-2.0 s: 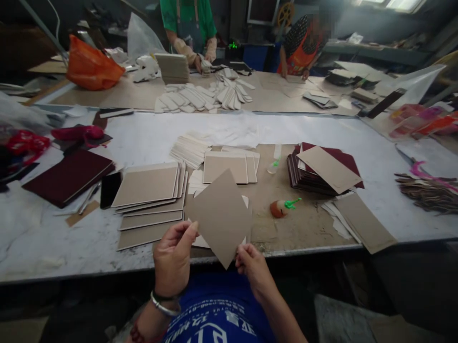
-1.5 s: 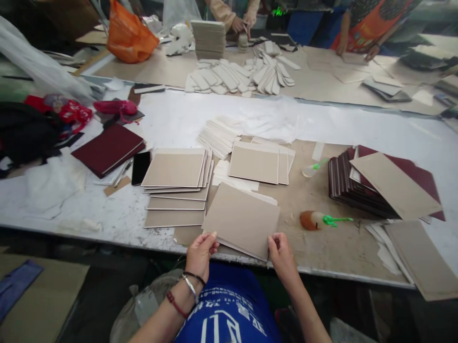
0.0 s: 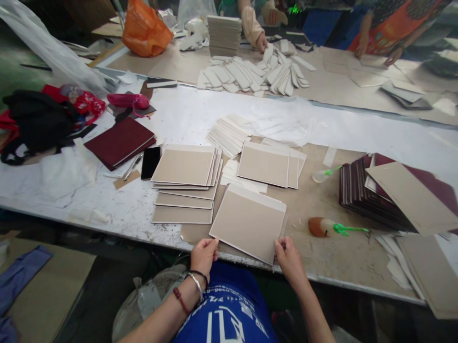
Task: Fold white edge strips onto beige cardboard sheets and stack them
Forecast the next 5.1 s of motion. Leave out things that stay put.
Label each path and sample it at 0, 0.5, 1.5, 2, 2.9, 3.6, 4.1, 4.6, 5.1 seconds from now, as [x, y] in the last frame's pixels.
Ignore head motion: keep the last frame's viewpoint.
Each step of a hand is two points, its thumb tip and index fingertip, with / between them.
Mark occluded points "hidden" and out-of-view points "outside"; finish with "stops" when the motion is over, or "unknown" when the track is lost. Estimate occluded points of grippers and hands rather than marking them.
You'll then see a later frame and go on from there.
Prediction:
left hand: [220, 236]/[215, 243] [220, 224]/[215, 222] [220, 224]/[215, 224] [218, 225]/[215, 224] [214, 232]/[217, 223] [213, 232]/[216, 225] [210, 234]/[216, 226] [213, 237]/[215, 228] [214, 238]/[217, 228]

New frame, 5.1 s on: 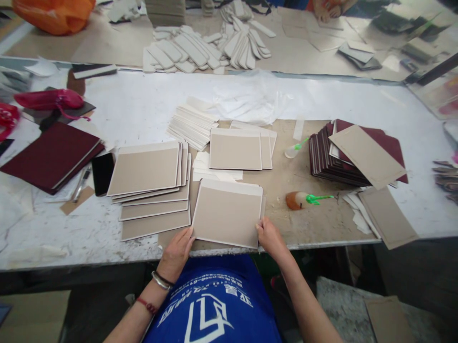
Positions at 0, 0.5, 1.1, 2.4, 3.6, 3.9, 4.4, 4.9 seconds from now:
left hand: [193, 240]/[195, 228] [192, 240]/[195, 229] [195, 240]/[196, 231] [190, 237]/[194, 229] [191, 239]/[195, 231] [194, 238]/[193, 229] [203, 233]/[199, 233] [210, 241]/[214, 221]

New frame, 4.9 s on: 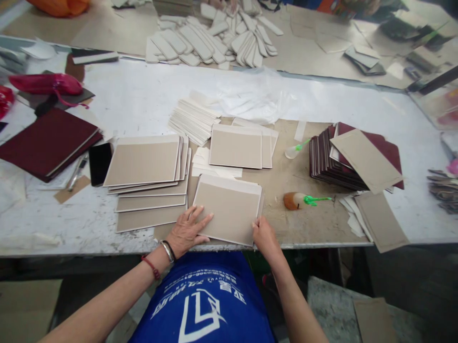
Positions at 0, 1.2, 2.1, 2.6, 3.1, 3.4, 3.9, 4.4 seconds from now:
left hand: [206, 236]/[212, 217] [208, 236]/[211, 216] [217, 245]/[224, 224] [210, 236]/[216, 222] [186, 233]/[191, 223] [183, 233]/[191, 225] [179, 234]/[192, 225] [180, 235]/[192, 225]

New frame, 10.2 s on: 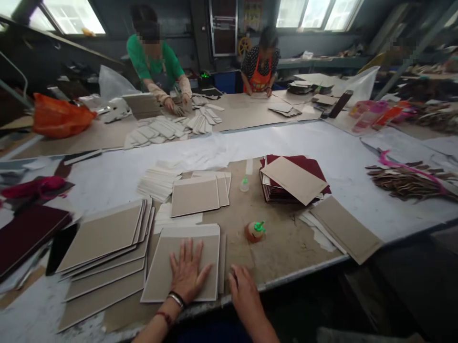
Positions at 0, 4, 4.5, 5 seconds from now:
beige cardboard sheet: [183, 268] [175, 195] stops
beige cardboard sheet: [294, 179] hidden hidden [145, 211]

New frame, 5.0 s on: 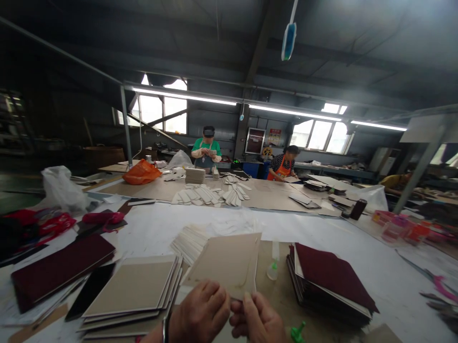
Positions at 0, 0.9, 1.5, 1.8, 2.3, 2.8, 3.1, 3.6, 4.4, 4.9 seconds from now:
beige cardboard sheet: [225, 265] [222, 299] [204, 337] outside outside outside outside outside outside outside
left hand: [227, 311]/[229, 307] [209, 298]/[208, 295] [172, 340]/[158, 341] outside outside outside outside outside outside outside
right hand: [242, 284]/[237, 303] [232, 338]/outside outside outside outside outside outside outside outside outside

